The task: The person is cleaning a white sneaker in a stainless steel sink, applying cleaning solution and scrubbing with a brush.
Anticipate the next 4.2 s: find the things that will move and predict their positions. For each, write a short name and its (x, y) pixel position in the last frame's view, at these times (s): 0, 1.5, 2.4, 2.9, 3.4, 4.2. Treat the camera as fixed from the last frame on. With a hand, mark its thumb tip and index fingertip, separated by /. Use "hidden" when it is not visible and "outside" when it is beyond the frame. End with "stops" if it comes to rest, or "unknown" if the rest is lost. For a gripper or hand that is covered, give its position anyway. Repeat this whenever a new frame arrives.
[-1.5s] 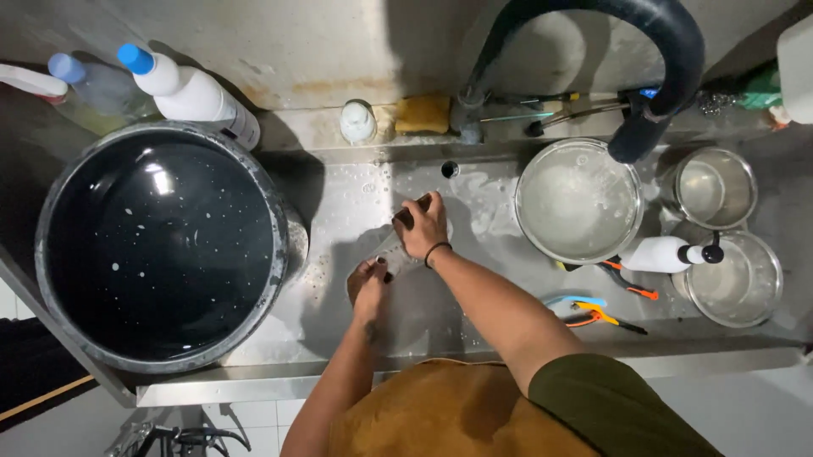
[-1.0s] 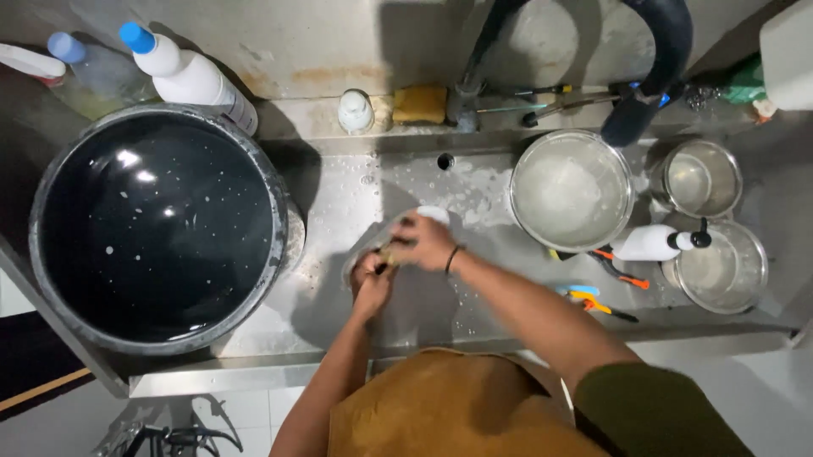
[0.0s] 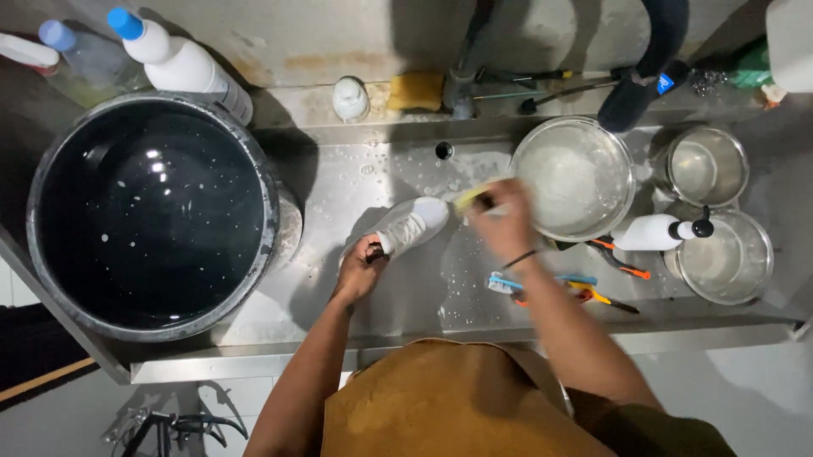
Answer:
white sneaker: (399, 232) (396, 225) (398, 260) (394, 260) (399, 252) (414, 256)
wooden scrub brush with yellow bristles: (478, 198) (433, 201) (453, 212) (406, 253) (464, 187) (550, 213)
left hand: (389, 259)/(384, 240) (383, 252)/(382, 234) (409, 300)/(410, 301) (403, 293)/(406, 297) (389, 283)/(393, 287) (409, 240)/(401, 265)
right hand: (472, 206)/(482, 195) (412, 209)/(423, 194) (428, 224)/(448, 205) (402, 251)/(420, 222) (443, 199)/(467, 180) (538, 210)/(553, 198)

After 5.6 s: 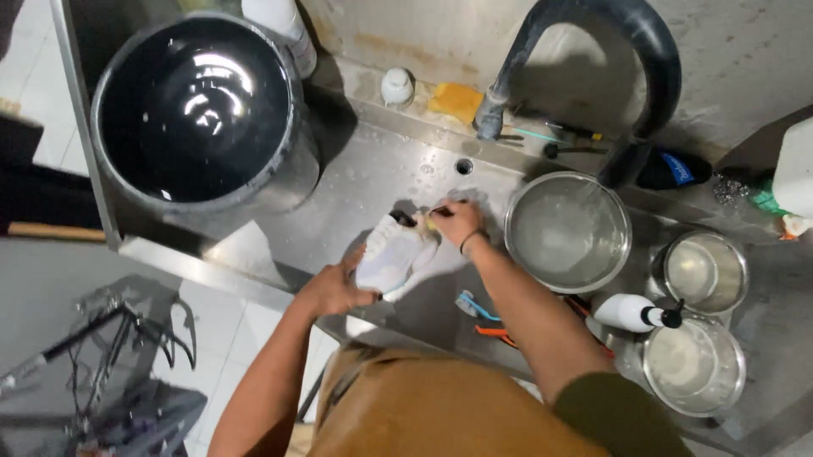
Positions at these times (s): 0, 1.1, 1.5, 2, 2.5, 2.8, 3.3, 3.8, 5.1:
white sneaker: (396, 256) (385, 254) (382, 253) (375, 250) (372, 239) (372, 244) (384, 246) (388, 237) (392, 274)
wooden scrub brush with yellow bristles: (436, 217) (410, 236) (455, 230) (532, 215) (403, 222) (400, 226) (440, 207) (521, 221) (413, 251)
left hand: (379, 302)/(362, 248) (364, 300)/(366, 243) (356, 294)/(355, 240) (337, 295)/(340, 240) (341, 275)/(351, 247) (332, 281)/(351, 241) (329, 278)/(357, 245) (379, 267)/(373, 223) (397, 300)/(404, 240)
right hand: (425, 221)/(433, 209) (399, 242)/(411, 225) (429, 226)/(445, 222) (512, 216)/(527, 216) (396, 228)/(406, 221) (399, 223)/(406, 220) (424, 210)/(436, 205) (508, 219)/(524, 213) (413, 251)/(420, 234)

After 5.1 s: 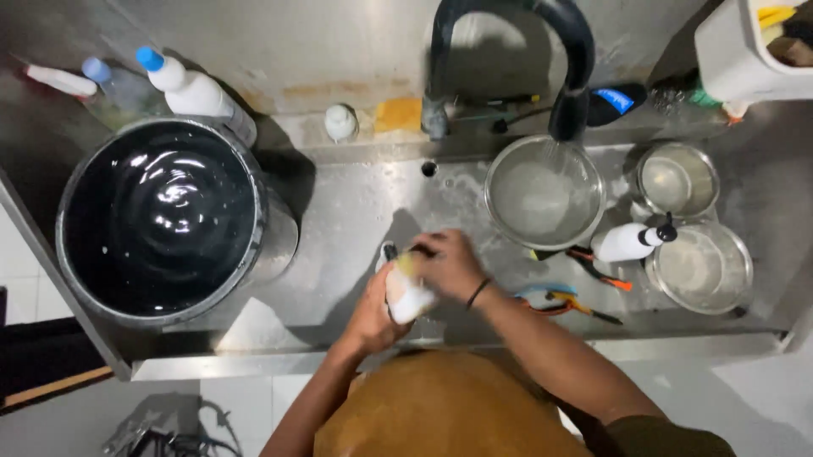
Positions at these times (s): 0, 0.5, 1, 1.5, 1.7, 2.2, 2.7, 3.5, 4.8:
white sneaker: (405, 289) (390, 282) (411, 275) (416, 292) (399, 277) (411, 278) (408, 274) (389, 275) (371, 286)
wooden scrub brush with yellow bristles: (415, 260) (496, 210) (439, 233) (457, 255) (419, 270) (476, 226) (470, 220) (411, 249) (374, 271)
left hand: (419, 311)/(404, 253) (401, 311)/(372, 250) (426, 301)/(413, 263) (441, 318)/(442, 281) (441, 316)/(437, 290) (435, 313)/(432, 277) (428, 304)/(383, 246) (403, 307)/(374, 251) (340, 265)/(341, 253)
right hand: (415, 260)/(416, 242) (478, 214)/(497, 199) (440, 234)/(442, 217) (438, 251)/(444, 232) (419, 272)/(419, 248) (463, 227)/(477, 223) (461, 233)/(469, 219) (407, 252)/(412, 238) (379, 272)/(377, 255)

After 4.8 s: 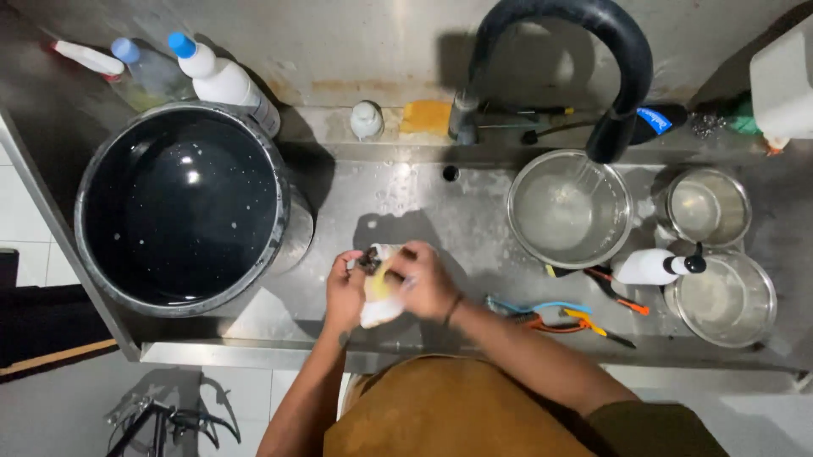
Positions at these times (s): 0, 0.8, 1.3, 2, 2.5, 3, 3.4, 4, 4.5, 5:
white sneaker: (382, 289) (388, 275) (391, 276) (394, 283) (389, 287) (393, 277) (389, 294) (400, 287) (393, 290) (403, 293)
wooden scrub brush with yellow bristles: (387, 275) (427, 236) (491, 199) (434, 226) (390, 268) (570, 213) (405, 262) (427, 244) (417, 261) (560, 216)
left hand: (352, 266)/(354, 253) (354, 265)/(362, 256) (358, 271)/(359, 253) (361, 285)/(351, 239) (356, 279)/(355, 247) (353, 279)/(350, 255) (358, 270)/(365, 257) (373, 269)/(377, 258) (365, 279)/(368, 268) (376, 275)/(373, 264)
right hand: (392, 277)/(391, 259) (416, 243)/(421, 233) (478, 217)/(492, 210) (418, 236)/(422, 229) (399, 260)/(408, 256) (552, 211)/(571, 198) (407, 265)/(407, 253) (426, 255)/(429, 241) (411, 271)/(422, 262) (537, 217)/(557, 201)

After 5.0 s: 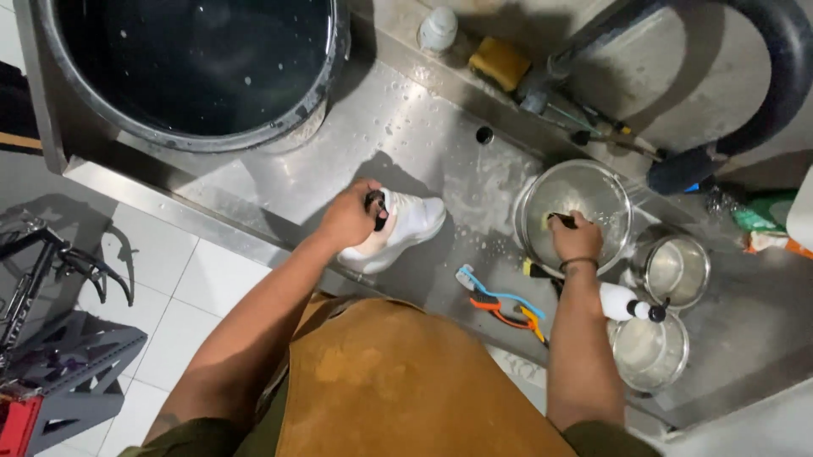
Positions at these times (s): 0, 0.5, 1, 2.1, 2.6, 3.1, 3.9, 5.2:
white sneaker: (395, 228) (398, 229) (380, 239) (391, 214) (393, 208) (402, 213) (413, 208) (419, 155)
wooden scrub brush with yellow bristles: (561, 221) (450, 192) (406, 214) (417, 197) (437, 178) (482, 178) (480, 197) (481, 263)
left hand: (378, 199)/(377, 186) (371, 204)/(380, 180) (374, 216)/(383, 187) (373, 242)/(383, 230) (372, 243)/(383, 232) (370, 239)/(381, 228) (410, 237)/(395, 207) (421, 148)/(377, 149)
right hand: (543, 212)/(565, 206) (439, 196)/(450, 187) (407, 219)/(414, 204) (416, 193)/(420, 183) (419, 186)/(425, 179) (477, 179)/(490, 163) (459, 205)/(468, 196) (558, 189)/(557, 186)

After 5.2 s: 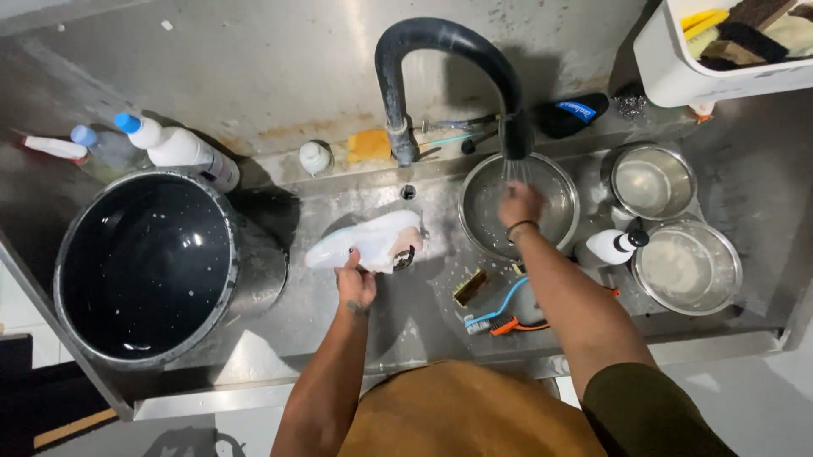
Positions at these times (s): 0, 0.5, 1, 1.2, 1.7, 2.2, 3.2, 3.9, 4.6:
white sneaker: (366, 242) (373, 232) (358, 223) (350, 225) (351, 259) (359, 279) (378, 270) (368, 273) (372, 265)
wooden scrub brush with yellow bristles: (470, 287) (470, 287) (470, 287) (470, 287) (465, 294) (467, 238) (401, 224) (389, 263) (393, 287)
left hand: (358, 240)/(338, 258) (349, 237)/(358, 232) (329, 243)/(333, 228) (332, 254)/(324, 237) (352, 257)/(304, 269) (329, 292)/(312, 306) (366, 295)/(355, 261) (361, 295)/(352, 263) (358, 289)/(350, 257)
right hand: (498, 190)/(499, 187) (434, 230)/(434, 215) (422, 215)/(421, 204) (425, 210)/(420, 196) (451, 298)/(457, 273) (463, 259)/(474, 236) (399, 264)/(400, 224) (406, 275)/(403, 237) (407, 313)/(393, 278)

